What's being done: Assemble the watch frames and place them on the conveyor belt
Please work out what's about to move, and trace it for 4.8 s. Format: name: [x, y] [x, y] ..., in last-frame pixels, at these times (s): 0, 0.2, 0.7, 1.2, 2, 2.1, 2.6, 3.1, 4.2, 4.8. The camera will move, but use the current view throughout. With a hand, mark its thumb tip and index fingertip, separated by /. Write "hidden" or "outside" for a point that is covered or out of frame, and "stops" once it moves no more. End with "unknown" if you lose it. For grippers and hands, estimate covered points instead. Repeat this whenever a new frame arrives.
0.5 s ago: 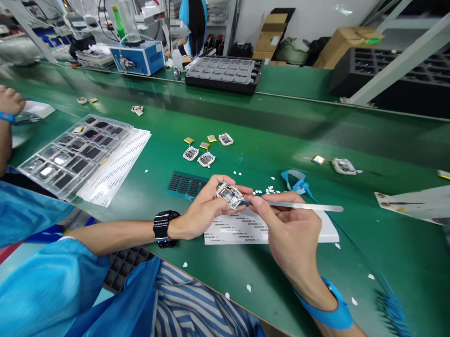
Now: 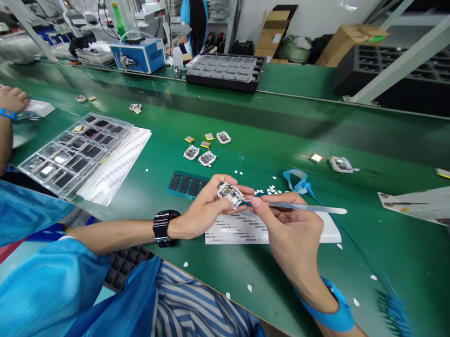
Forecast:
metal tweezers: [298, 207] [310, 203] [253, 190] [256, 182] [272, 198] [273, 198] [259, 201] [281, 196] [291, 186] [294, 185]
white watch frame with battery: [230, 194] [229, 193] [203, 171] [202, 171] [221, 189] [221, 189] [221, 186] [221, 186] [167, 101] [166, 112]
white watch frame with battery: [224, 138] [224, 138] [224, 138] [224, 138] [224, 138] [224, 138] [224, 138] [224, 138] [224, 138] [194, 125]
left hand: [243, 202]/[235, 186] [241, 201]/[233, 183] [212, 179]/[211, 164] [210, 180]/[211, 166] [225, 191]/[239, 179] [225, 191]/[238, 179] [226, 198]/[239, 179] [226, 202]/[239, 178] [188, 116]/[184, 106] [198, 130]/[196, 122]
right hand: [250, 196]/[259, 200] [262, 191]/[270, 196] [223, 194]/[227, 195] [228, 181]/[235, 183] [234, 195]/[232, 198] [234, 196]/[233, 198] [232, 197]/[231, 199] [241, 196]/[247, 195] [253, 188]/[255, 190] [260, 182]/[259, 186]

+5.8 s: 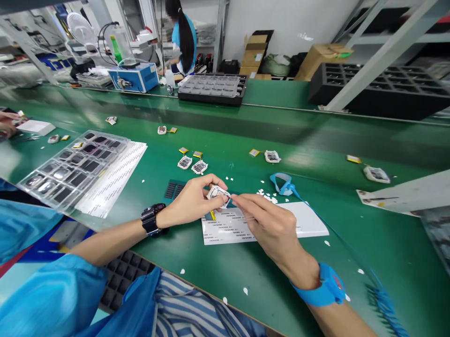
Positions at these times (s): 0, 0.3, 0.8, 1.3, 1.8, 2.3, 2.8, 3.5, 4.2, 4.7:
metal tweezers: [246, 213] [246, 213] [244, 210] [265, 187] [244, 218] [256, 212] [260, 201] [263, 194] [238, 214] [277, 196]
white watch frame with battery: [219, 195] [217, 195] [219, 199] [217, 196] [219, 197] [222, 199] [223, 198] [221, 201] [223, 203] [214, 215]
left hand: [229, 198]/[225, 192] [226, 200]/[224, 194] [224, 204]/[226, 199] [224, 201]/[224, 195] [230, 202]/[227, 195] [236, 208]/[233, 196] [235, 203]/[235, 196] [231, 202]/[233, 199] [228, 204]/[238, 199] [224, 212]/[228, 213]
right hand: [246, 203]/[226, 200] [239, 203]/[227, 202] [237, 204]/[232, 209] [241, 193]/[238, 195] [250, 203]/[231, 203] [237, 198]/[229, 200] [233, 197]/[230, 197] [231, 200]/[230, 202] [232, 202]/[226, 205] [275, 175]/[250, 209]

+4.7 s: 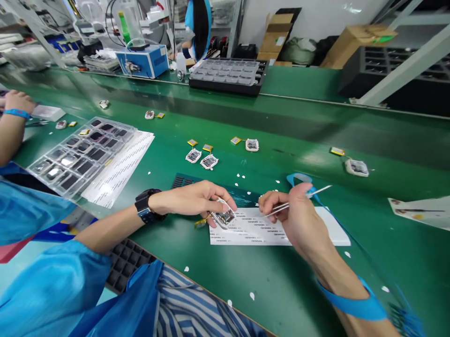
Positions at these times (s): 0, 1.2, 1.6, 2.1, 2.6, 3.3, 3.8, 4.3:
metal tweezers: [298, 200] [267, 189] [272, 193] [263, 188] [300, 190] [304, 211] [302, 210] [308, 202]
white watch frame with battery: [223, 214] [227, 217] [228, 217] [228, 217] [225, 185] [231, 191] [231, 192] [219, 179]
left hand: [234, 213]/[238, 214] [233, 215]/[239, 219] [233, 215]/[240, 219] [235, 215]/[239, 219] [229, 187]/[230, 190] [237, 195]/[241, 177] [239, 198]/[241, 180] [230, 186]/[230, 170]
right hand: [300, 177]/[264, 211] [243, 210]/[248, 206] [244, 211]/[250, 208] [238, 210]/[247, 206] [270, 191]/[265, 200] [256, 195]/[268, 203] [252, 196]/[263, 203] [259, 188]/[269, 195]

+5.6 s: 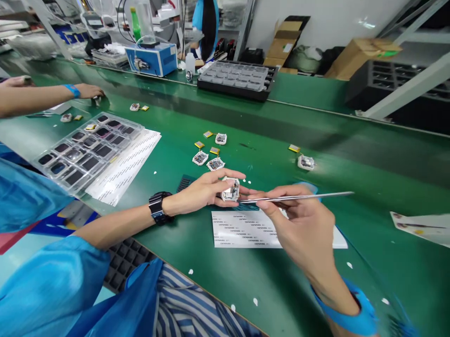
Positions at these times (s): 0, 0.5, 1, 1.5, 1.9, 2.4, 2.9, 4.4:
metal tweezers: [298, 198] [289, 207] [294, 205] [300, 205] [300, 205] [300, 204] [305, 195] [307, 213]
white watch frame with battery: [231, 189] [236, 199] [235, 194] [234, 194] [234, 194] [231, 194] [184, 121] [174, 116]
white watch frame with battery: [221, 139] [221, 139] [221, 139] [221, 139] [221, 139] [221, 139] [221, 139] [253, 188]
left hand: [239, 183]/[244, 179] [244, 186]/[257, 189] [237, 213]/[255, 187] [235, 212]/[254, 186] [234, 211]/[253, 185] [243, 212]/[248, 187] [190, 122]/[185, 111] [241, 190]/[258, 183]
right hand: [254, 196]/[264, 196] [247, 204]/[250, 205] [251, 202]/[253, 202] [255, 205]/[263, 204] [255, 205]/[262, 204] [260, 202]/[264, 202] [272, 193]/[274, 193] [264, 199]/[262, 197]

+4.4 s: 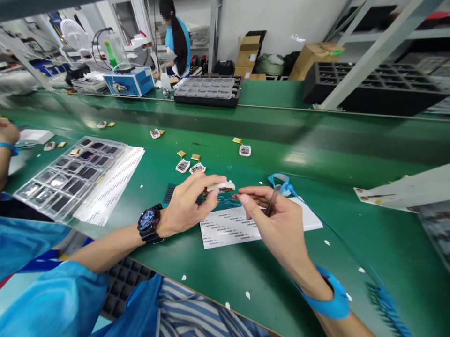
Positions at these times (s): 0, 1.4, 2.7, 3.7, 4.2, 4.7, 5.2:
metal tweezers: [272, 201] [259, 197] [241, 221] [238, 222] [270, 202] [254, 196] [256, 192]
white watch frame with battery: [221, 186] [218, 197] [215, 200] [218, 207] [216, 219] stops
left hand: [215, 190]/[226, 182] [228, 207]/[225, 192] [225, 201]/[227, 200] [226, 203]/[227, 203] [223, 216]/[227, 214] [221, 219]/[227, 219] [221, 221]/[228, 218]
right hand: [236, 195]/[236, 193] [247, 190]/[238, 188] [232, 200]/[225, 202] [229, 204]/[222, 209] [264, 187]/[248, 212] [236, 204]/[240, 205] [237, 202]/[246, 203]

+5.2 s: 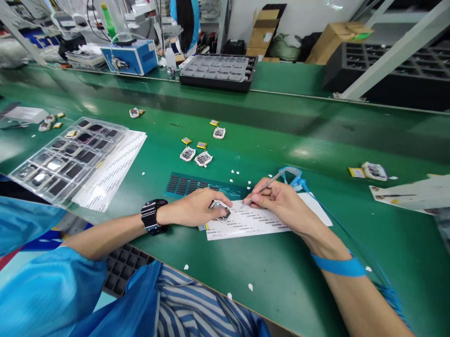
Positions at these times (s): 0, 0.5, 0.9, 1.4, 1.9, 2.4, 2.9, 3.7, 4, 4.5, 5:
metal tweezers: [267, 185] [290, 186] [291, 200] [286, 203] [294, 195] [242, 192] [239, 186] [266, 194] [267, 195] [272, 188] [274, 193]
white watch frame with battery: [220, 210] [216, 178] [222, 184] [221, 185] [215, 180] [204, 177] [205, 178] [222, 196] stops
left hand: [226, 213]/[234, 210] [221, 173]/[216, 174] [226, 187]/[223, 170] [225, 196]/[219, 175] [226, 183]/[215, 171] [212, 185]/[208, 172] [212, 186]/[210, 173] [230, 191]/[238, 187] [229, 192]/[237, 187] [230, 207]/[237, 184] [229, 208]/[237, 183]
right hand: [247, 195]/[254, 196] [263, 183]/[268, 184] [258, 188]/[266, 193] [249, 191]/[259, 197] [257, 183]/[263, 188] [217, 194]/[223, 195] [218, 191]/[226, 195] [234, 195]/[236, 198] [233, 196]/[233, 200] [240, 193]/[248, 193] [240, 197]/[246, 198]

